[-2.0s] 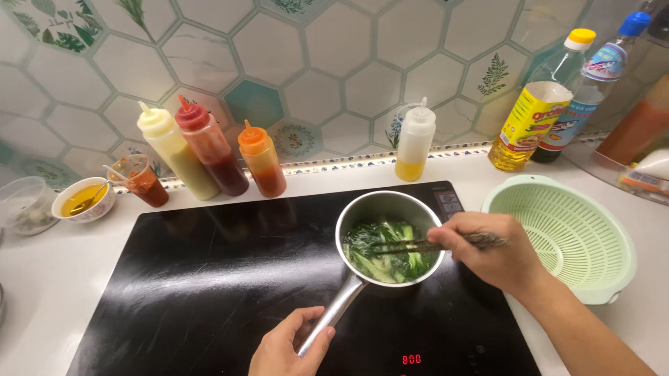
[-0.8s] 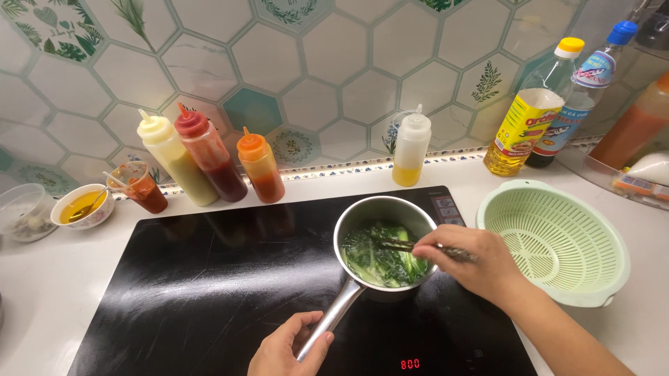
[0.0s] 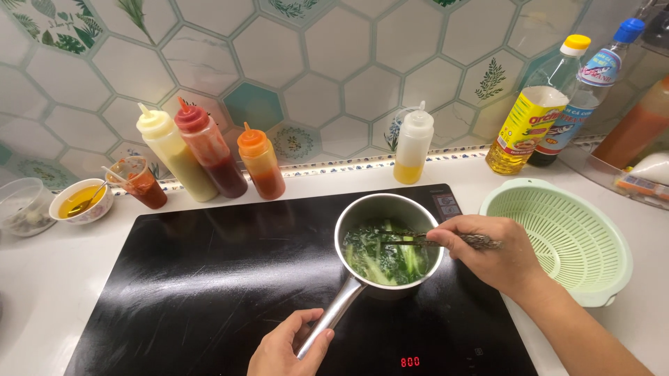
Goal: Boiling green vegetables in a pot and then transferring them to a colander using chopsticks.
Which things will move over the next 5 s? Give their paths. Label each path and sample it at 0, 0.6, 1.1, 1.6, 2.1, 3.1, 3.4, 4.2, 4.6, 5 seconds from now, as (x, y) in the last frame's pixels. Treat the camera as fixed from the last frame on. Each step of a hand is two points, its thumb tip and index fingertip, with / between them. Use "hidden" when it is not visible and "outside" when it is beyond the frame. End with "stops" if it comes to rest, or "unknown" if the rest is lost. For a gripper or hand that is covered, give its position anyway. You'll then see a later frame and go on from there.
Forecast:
dark patterned chopsticks: (439, 240) (447, 239) (471, 227) (448, 229) (444, 235) (437, 241) (430, 248) (431, 251) (451, 232) (439, 247)
right hand: (435, 238)/(433, 234) (443, 229)/(443, 233) (467, 206)/(469, 218) (450, 214)/(445, 220) (444, 225)/(438, 229) (432, 244)/(430, 238) (430, 241)/(424, 240) (424, 247)/(427, 245) (446, 214)/(446, 223) (434, 230)/(432, 239)

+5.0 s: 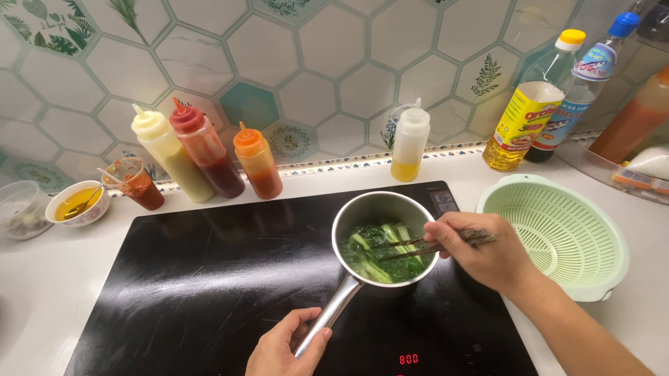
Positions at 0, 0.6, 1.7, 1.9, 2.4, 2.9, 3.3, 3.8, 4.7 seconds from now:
dark patterned chopsticks: (437, 245) (457, 230) (423, 234) (434, 230) (433, 235) (434, 236) (461, 221) (468, 228) (457, 233)
right hand: (432, 228)/(430, 238) (440, 210)/(451, 222) (415, 237)/(412, 234) (424, 222)/(428, 224) (426, 226)/(428, 227) (426, 231)/(425, 229) (456, 208)/(453, 214) (459, 203)/(463, 219) (460, 202)/(453, 221)

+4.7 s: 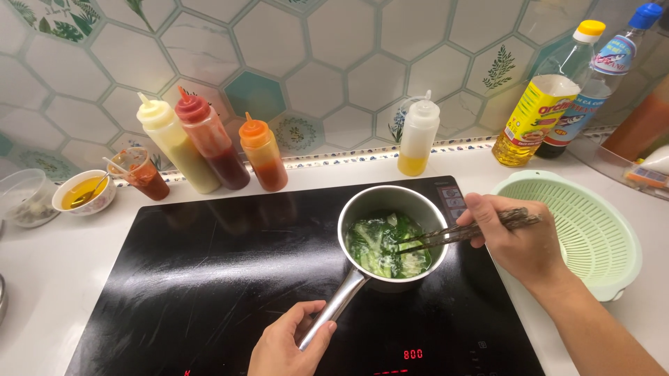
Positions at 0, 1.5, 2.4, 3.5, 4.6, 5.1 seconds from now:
dark patterned chopsticks: (466, 231) (429, 265) (443, 257) (454, 250) (457, 245) (474, 243)
right hand: (470, 199)/(462, 218) (419, 260)/(422, 259) (434, 251)/(437, 253) (457, 237)/(447, 241) (458, 235)/(453, 234) (486, 221)/(476, 223)

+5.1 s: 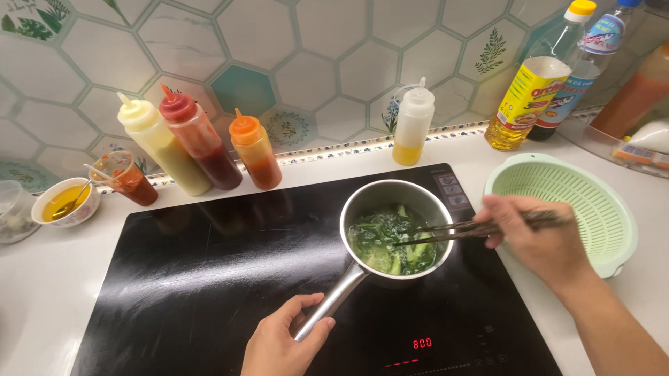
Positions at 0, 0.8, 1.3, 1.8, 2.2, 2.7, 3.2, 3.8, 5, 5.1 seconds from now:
dark patterned chopsticks: (479, 228) (477, 220) (490, 226) (493, 226) (493, 225) (454, 235) (465, 235) (464, 232) (471, 247) (451, 255)
left hand: (333, 321)/(321, 296) (333, 265)/(324, 262) (362, 232)/(360, 229) (366, 235)/(364, 232) (368, 229)/(365, 224) (432, 375)/(409, 363) (426, 374)/(405, 359) (412, 364)/(394, 355) (330, 328)/(311, 295) (330, 330)/(313, 299)
right hand: (491, 205)/(480, 208) (514, 187)/(488, 217) (551, 187)/(510, 222) (553, 188)/(510, 222) (549, 189)/(507, 221) (447, 226)/(449, 229) (459, 228)/(457, 230) (465, 223)/(460, 224) (456, 242)/(456, 236) (447, 256)/(445, 249)

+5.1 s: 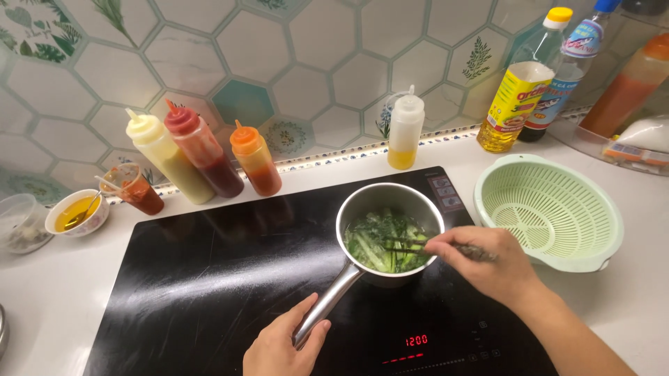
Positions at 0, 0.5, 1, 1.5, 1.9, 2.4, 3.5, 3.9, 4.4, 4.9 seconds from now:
dark patterned chopsticks: (439, 249) (440, 236) (459, 237) (455, 237) (436, 244) (421, 247) (459, 223) (448, 232) (452, 229) (428, 231)
left hand: (328, 322)/(311, 294) (334, 307)/(315, 291) (331, 303)/(311, 299) stops
right hand: (436, 249)/(434, 243) (441, 237)/(437, 229) (456, 238)/(449, 230) (449, 229)/(447, 225) (433, 241)/(430, 236) (422, 247)/(415, 242) (458, 211)/(450, 215) (431, 219)/(435, 226) (431, 216)/(442, 225) (422, 233)/(419, 226)

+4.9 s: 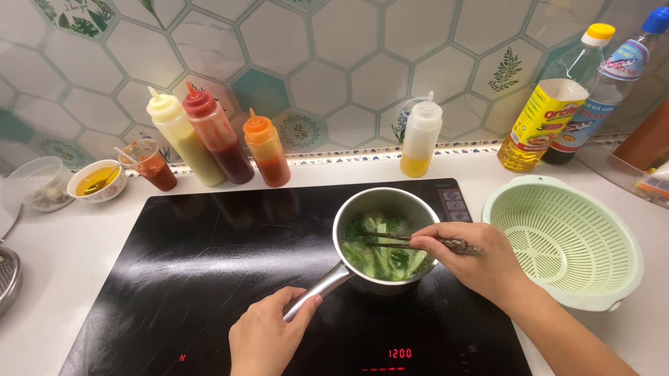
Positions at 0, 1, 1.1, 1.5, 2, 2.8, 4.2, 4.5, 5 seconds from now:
dark patterned chopsticks: (424, 243) (438, 240) (437, 241) (432, 258) (443, 243) (454, 231) (438, 241) (439, 248) (443, 243)
right hand: (418, 245)/(417, 237) (426, 230)/(429, 235) (434, 227)/(429, 232) (429, 252)/(421, 248) (437, 240)/(433, 237) (443, 222)/(447, 222) (437, 230)/(433, 234) (433, 242)/(430, 239) (432, 232)/(436, 241)

